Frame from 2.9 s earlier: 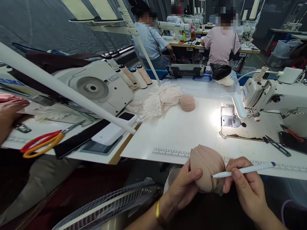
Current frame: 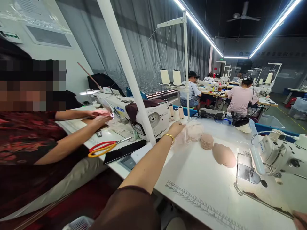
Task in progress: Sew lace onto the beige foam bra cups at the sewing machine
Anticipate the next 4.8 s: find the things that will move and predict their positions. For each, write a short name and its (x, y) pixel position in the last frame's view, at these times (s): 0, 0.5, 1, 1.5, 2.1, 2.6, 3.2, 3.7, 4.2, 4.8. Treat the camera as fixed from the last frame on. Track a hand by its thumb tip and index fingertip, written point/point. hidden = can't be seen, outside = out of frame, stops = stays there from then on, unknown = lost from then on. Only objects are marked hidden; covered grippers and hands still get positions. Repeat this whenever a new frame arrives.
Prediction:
black thread snips: hidden hidden (301, 218) (243, 208) (279, 212) (293, 206) stops
sheer cream lace piece: hidden (186, 125) (191, 115) (221, 214) (230, 181) (244, 162) (231, 206) (226, 200) (227, 188) (232, 197)
beige foam bra cup: hidden hidden hidden hidden hidden hidden hidden hidden (223, 149) (233, 183)

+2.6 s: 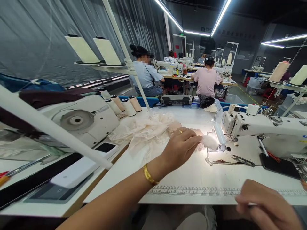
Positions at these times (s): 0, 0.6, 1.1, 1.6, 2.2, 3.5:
sheer cream lace piece: (207, 142) (203, 181) (196, 180) (197, 168) (201, 175) (203, 145)
beige foam bra cup: hidden hidden hidden (192, 135) (203, 162) (213, 153)
left hand: (197, 142)/(203, 141) (194, 167)/(193, 160) (195, 161)/(193, 165) (192, 139)/(195, 137) (202, 155)/(195, 155) (209, 157)/(207, 161)
right hand: (244, 210)/(232, 203) (230, 184)/(221, 177) (210, 160)/(212, 167) (211, 153)/(212, 161) (210, 159)/(211, 159) (224, 156)/(218, 160)

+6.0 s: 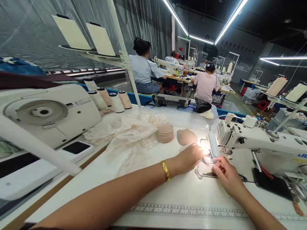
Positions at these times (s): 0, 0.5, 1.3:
sheer cream lace piece: (204, 161) (189, 185) (195, 186)
beige foam bra cup: (206, 158) (193, 193) (200, 190)
left hand: (203, 158)/(206, 163) (191, 175)/(194, 174) (197, 177)/(198, 169)
right hand: (214, 166)/(213, 162) (203, 199)/(206, 183) (210, 188)/(216, 173)

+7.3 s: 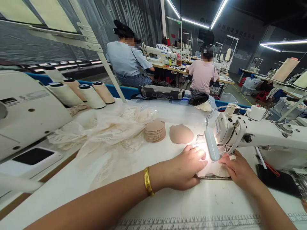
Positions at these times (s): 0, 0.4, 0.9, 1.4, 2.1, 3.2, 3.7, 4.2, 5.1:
sheer cream lace piece: (211, 170) (211, 169) (208, 166) (206, 162) (208, 160) (204, 154) (203, 149) (200, 140) (201, 143)
beige foam bra cup: (211, 167) (210, 165) (208, 162) (207, 158) (208, 158) (203, 151) (203, 147) (201, 139) (204, 142)
sheer cream lace piece: (114, 165) (114, 165) (114, 165) (114, 165) (114, 165) (114, 165) (114, 165) (114, 165) (156, 187)
left hand: (197, 178)/(198, 174) (192, 163)/(198, 169) (193, 161)/(198, 167) (199, 160)/(199, 165) (197, 160)/(199, 166) (204, 169)/(199, 171) (206, 165)/(200, 168) (204, 173)/(202, 172) (137, 182)/(140, 186)
right hand: (225, 163)/(219, 165) (220, 162)/(213, 162) (218, 163)/(212, 160) (218, 162)/(212, 158) (222, 159)/(220, 157) (218, 169)/(213, 170) (216, 166)/(213, 169) (218, 163)/(213, 161) (195, 188)/(191, 185)

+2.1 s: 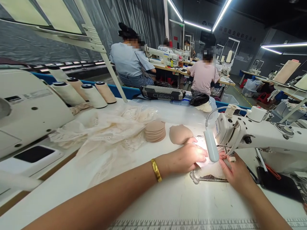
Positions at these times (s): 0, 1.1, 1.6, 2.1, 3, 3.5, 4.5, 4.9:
sheer cream lace piece: (208, 162) (204, 155) (203, 150) (200, 141) (201, 143) stops
beige foam bra cup: (207, 159) (203, 152) (203, 148) (201, 140) (203, 142) stops
sheer cream lace piece: (111, 166) (111, 166) (111, 166) (111, 166) (154, 188) (166, 216) (179, 193) (176, 193)
left hand: (197, 161)/(198, 167) (204, 170)/(198, 172) (205, 167)/(200, 170) (204, 175)/(202, 173) (135, 182)/(138, 186) (173, 196)/(171, 192) (156, 134)/(161, 129) (151, 121)/(154, 124)
right hand: (222, 160)/(220, 159) (217, 171)/(212, 172) (216, 168)/(212, 170) (217, 164)/(213, 162) (194, 190)/(190, 187) (183, 184)/(180, 176) (194, 166)/(193, 173) (193, 166)/(193, 171)

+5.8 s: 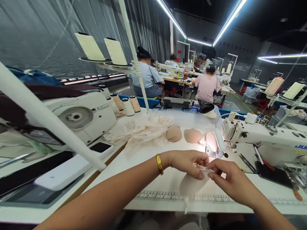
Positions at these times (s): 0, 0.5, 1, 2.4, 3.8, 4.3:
sheer cream lace piece: (193, 186) (203, 165) (205, 170) (207, 169) (210, 162) (211, 161)
beige foam bra cup: (196, 180) (205, 160) (210, 163) (210, 161) (213, 159) (214, 158)
left hand: (205, 185)/(206, 170) (202, 171)/(197, 170) (206, 165)/(203, 167) (208, 163)/(204, 167) (214, 156)/(211, 159) (215, 155)/(210, 159)
right hand: (210, 173)/(208, 176) (214, 161)/(210, 166) (220, 165)/(213, 166) (221, 167)/(212, 169) (222, 160)/(220, 163) (222, 160)/(217, 160)

